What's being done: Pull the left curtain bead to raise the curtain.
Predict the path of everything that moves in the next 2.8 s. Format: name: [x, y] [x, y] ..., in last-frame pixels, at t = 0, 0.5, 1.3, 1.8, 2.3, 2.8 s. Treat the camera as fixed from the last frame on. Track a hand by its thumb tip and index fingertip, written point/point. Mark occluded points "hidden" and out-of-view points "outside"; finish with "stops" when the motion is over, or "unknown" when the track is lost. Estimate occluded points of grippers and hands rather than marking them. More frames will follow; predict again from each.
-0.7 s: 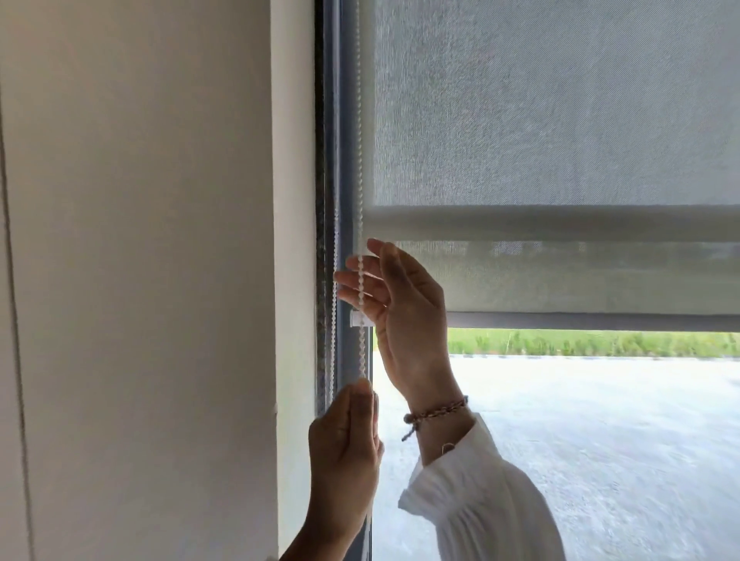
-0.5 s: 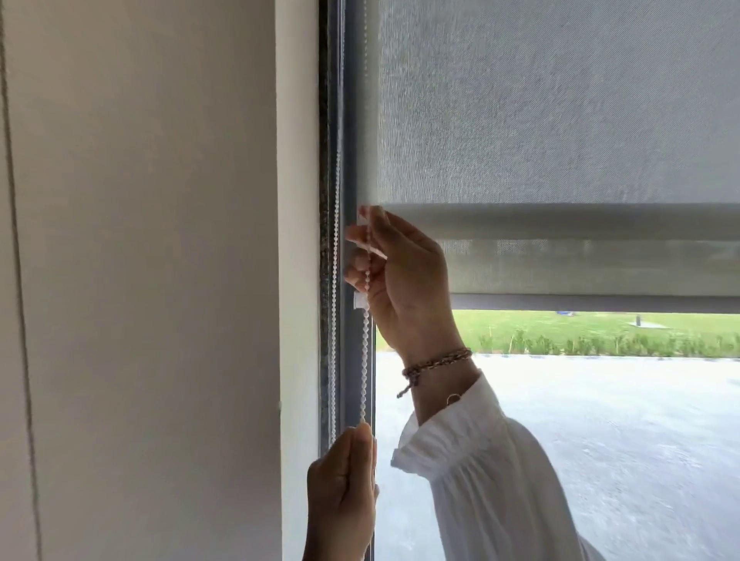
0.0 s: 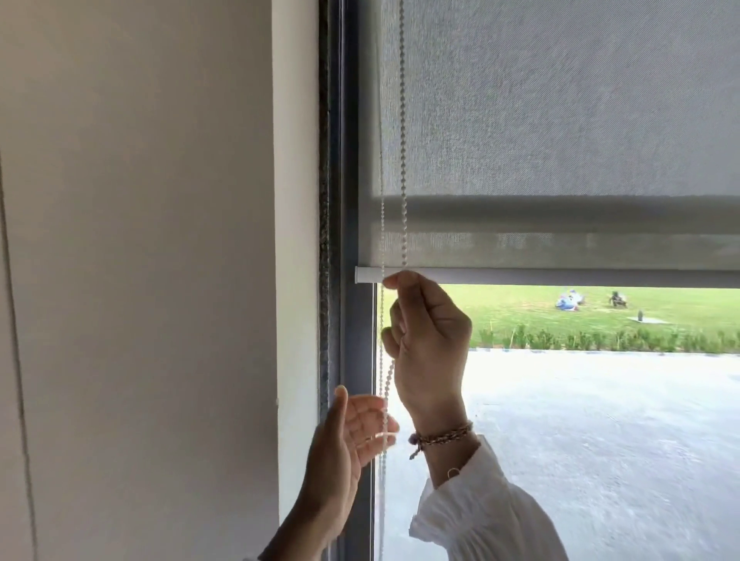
white beaded curtain chain: [401, 289] [378, 289] [349, 266] [361, 277] [361, 296] [348, 294]
gray roller blind: [550, 143] [573, 119] [565, 99] [558, 105] [571, 83] [580, 68]
left hand: [351, 385]/[389, 409] [371, 180]/[399, 200] [351, 287]/[367, 333] [366, 302]/[358, 352] [363, 356]/[350, 413] [353, 338]/[352, 394]
right hand: [400, 281]/[383, 290] [373, 353]/[353, 361] [407, 345]/[364, 343] [357, 156]/[334, 145] [351, 205]/[333, 201] [351, 199]/[330, 186]

